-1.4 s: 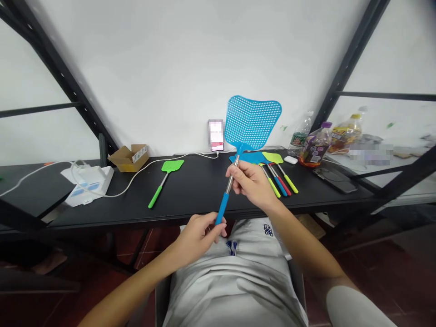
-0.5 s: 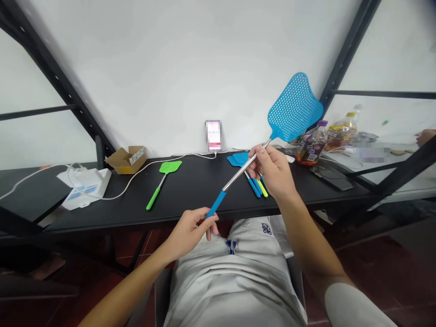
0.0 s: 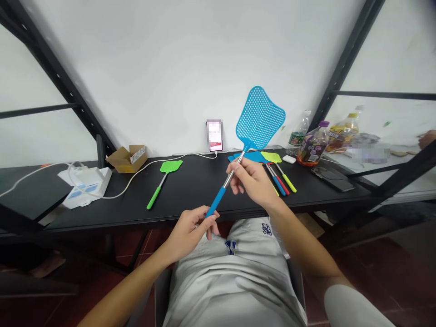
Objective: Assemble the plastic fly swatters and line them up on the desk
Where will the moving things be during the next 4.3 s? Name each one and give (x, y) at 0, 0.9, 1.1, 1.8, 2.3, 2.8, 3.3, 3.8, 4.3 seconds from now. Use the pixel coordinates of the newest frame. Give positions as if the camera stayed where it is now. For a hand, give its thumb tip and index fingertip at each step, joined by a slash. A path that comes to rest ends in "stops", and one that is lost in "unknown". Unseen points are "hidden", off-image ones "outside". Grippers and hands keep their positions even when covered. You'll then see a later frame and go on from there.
blue fly swatter: (246, 147) (278, 159) (274, 163) (270, 166) stops
green mesh swatter head: (171, 166) (171, 166) (176, 163) (231, 149) (244, 167) (255, 155) (257, 152) (236, 162) (232, 178)
green handle grip: (154, 197) (157, 192) (161, 191) (186, 198) (189, 200) (194, 202) (186, 181) (184, 157) (184, 157)
metal swatter rod: (163, 180) (163, 180) (167, 179) (206, 178) (211, 186) (218, 184) (223, 176) (218, 178) (183, 201)
left hand: (217, 215)/(219, 219) (166, 191)/(156, 188) (164, 190)/(160, 190) (191, 197)/(191, 191) (194, 201)/(196, 197) (197, 204)/(198, 209) (191, 184)/(191, 178) (220, 179)/(223, 183) (214, 189)/(214, 194)
right hand: (233, 163)/(230, 172) (277, 166)/(283, 171) (274, 172)/(280, 174) (259, 153)/(259, 162) (250, 158)/(255, 169) (266, 155)/(266, 155) (265, 148)/(269, 151) (245, 158)/(247, 160) (236, 178)/(241, 177)

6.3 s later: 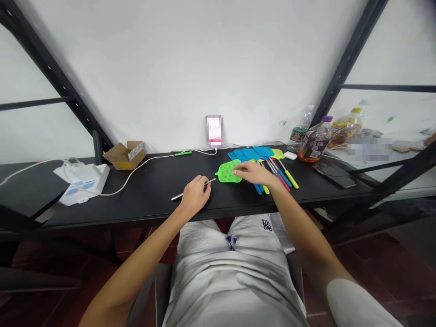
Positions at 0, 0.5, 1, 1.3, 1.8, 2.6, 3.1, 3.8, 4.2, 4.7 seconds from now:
green handle grip: (183, 153) (183, 153) (183, 153) (185, 152) (185, 157) (203, 167) (204, 168) (206, 168) (203, 165) (199, 161)
metal swatter rod: (193, 189) (201, 184) (214, 169) (229, 154) (229, 156) (226, 161) (225, 162) (223, 163) (220, 166) (213, 156)
left hand: (208, 184)/(209, 186) (213, 184)/(216, 180) (201, 173)/(202, 167) (181, 159)/(183, 152) (183, 158)/(183, 151) (202, 170)/(207, 168) (204, 170)/(209, 169) (208, 170)/(210, 170) (209, 171)/(211, 169) (201, 164)/(203, 161)
right hand: (233, 172)/(233, 173) (224, 175)/(226, 177) (231, 162)/(234, 172) (248, 147)/(246, 160) (251, 145)/(247, 159) (244, 150)/(243, 163) (243, 151)/(241, 163) (238, 156)/(238, 166) (232, 161)/(232, 170) unknown

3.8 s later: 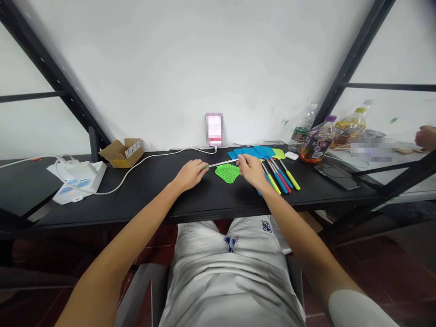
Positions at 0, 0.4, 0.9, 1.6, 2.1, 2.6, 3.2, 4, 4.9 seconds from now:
green mesh swatter head: (228, 173) (228, 173) (228, 173) (226, 172) (226, 188) (243, 177) (247, 171) (244, 170) (242, 173)
green handle grip: (205, 167) (202, 164) (198, 161) (192, 163) (191, 177) (190, 182) (188, 183) stops
metal swatter rod: (223, 163) (220, 166) (212, 155) (208, 156) (206, 171) (208, 177) (209, 175) (209, 177) (207, 181)
left hand: (207, 170)/(209, 169) (209, 170)/(211, 169) (200, 163)/(202, 160) (200, 163)/(197, 167) (198, 176)/(191, 183) (198, 182)/(190, 189) (196, 181)/(198, 183) (195, 182)/(199, 181) (186, 177)/(189, 183)

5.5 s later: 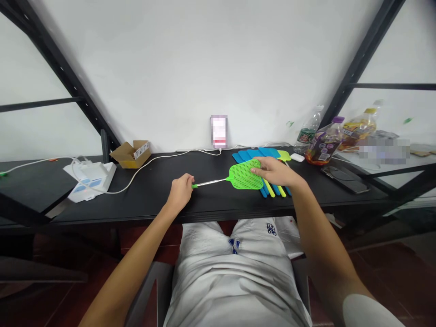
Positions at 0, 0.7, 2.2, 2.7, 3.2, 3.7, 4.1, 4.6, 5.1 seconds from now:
green mesh swatter head: (245, 175) (244, 172) (244, 172) (246, 173) (248, 147) (265, 151) (268, 152) (262, 148) (285, 107)
green handle grip: (193, 186) (193, 186) (193, 185) (195, 184) (200, 181) (210, 181) (209, 179) (209, 180) (255, 171)
metal swatter rod: (211, 183) (210, 182) (210, 181) (211, 180) (215, 170) (230, 170) (230, 170) (227, 170) (268, 143)
left hand: (192, 177)/(195, 183) (190, 177)/(194, 181) (189, 175)/(191, 175) (192, 175)/(193, 176) (204, 182)/(205, 181) (208, 186)/(211, 183) stops
right hand: (250, 170)/(250, 167) (248, 168)/(247, 169) (243, 166)/(241, 159) (242, 166)/(242, 158) (230, 168)/(224, 174) (223, 166)/(223, 173) (227, 162)/(227, 171) (216, 175)/(217, 174) (256, 154)/(259, 158)

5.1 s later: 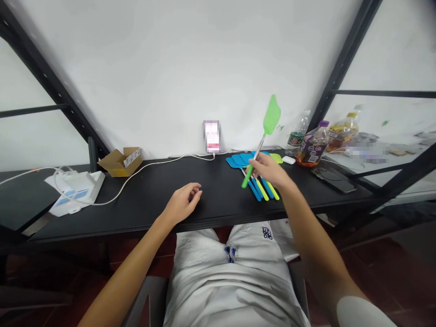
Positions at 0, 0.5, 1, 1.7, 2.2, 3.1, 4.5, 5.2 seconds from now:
green mesh swatter head: (272, 115) (261, 152) (252, 158) stops
green handle grip: (247, 176) (262, 183) (274, 188) stops
metal swatter rod: (259, 148) (269, 163) (264, 172) stops
blue mesh swatter head: (233, 162) (233, 162) (233, 162) (233, 162) (233, 162) (208, 167) (172, 186) (171, 188)
metal swatter rod: hidden (245, 175) (245, 175) (245, 175) (245, 175) (229, 179) (213, 195) (211, 192)
blue handle grip: (254, 191) (254, 191) (254, 191) (254, 191) (254, 191) (256, 196) (252, 184) (242, 185)
left hand: (200, 192)/(202, 188) (200, 192)/(202, 191) (200, 192)/(202, 192) (201, 192)/(202, 192) (201, 193)/(202, 193) (200, 194)/(202, 194) (191, 188)/(191, 192) (187, 189)/(190, 191)
right hand: (247, 160)/(251, 163) (272, 168)/(277, 175) (274, 165)/(279, 169) (263, 169)/(274, 169) (254, 173)/(265, 167) (235, 183)/(241, 189) (248, 188)/(243, 188) (225, 191)/(225, 192)

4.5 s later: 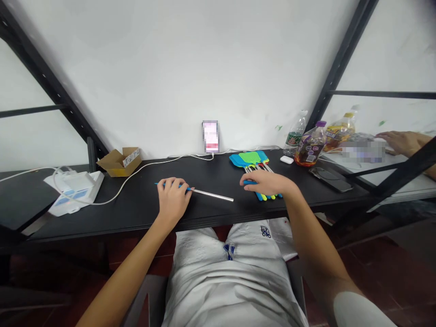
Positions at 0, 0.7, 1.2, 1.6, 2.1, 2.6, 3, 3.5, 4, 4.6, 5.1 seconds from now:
blue mesh swatter head: (172, 185) (170, 187) (174, 188) (175, 186) (185, 183) (191, 186) (163, 181) (168, 183) (191, 188) (201, 186) (201, 186)
metal swatter rod: (213, 194) (210, 191) (212, 186) (213, 189) (228, 216) (232, 215) (242, 205) (241, 194) (233, 184) stops
blue handle grip: (250, 183) (241, 184) (232, 185) stops
left hand: (191, 187)/(190, 191) (187, 188)/(189, 190) (190, 188)/(192, 188) (189, 186)/(192, 186) (194, 192)/(202, 189) (196, 192)/(203, 191) (169, 182)/(171, 178) (174, 190)/(177, 185) (192, 196)/(197, 190) (197, 195)/(198, 190) (198, 195)/(198, 190)
right hand: (246, 187)/(242, 187) (223, 189)/(224, 191) (226, 188)/(231, 195) (226, 195)/(232, 199) (204, 200)/(210, 210) (207, 199)/(214, 209) (221, 184)/(227, 197) (228, 175)/(231, 186) (229, 170)/(228, 176) (229, 183)/(233, 185) (228, 187)/(231, 188)

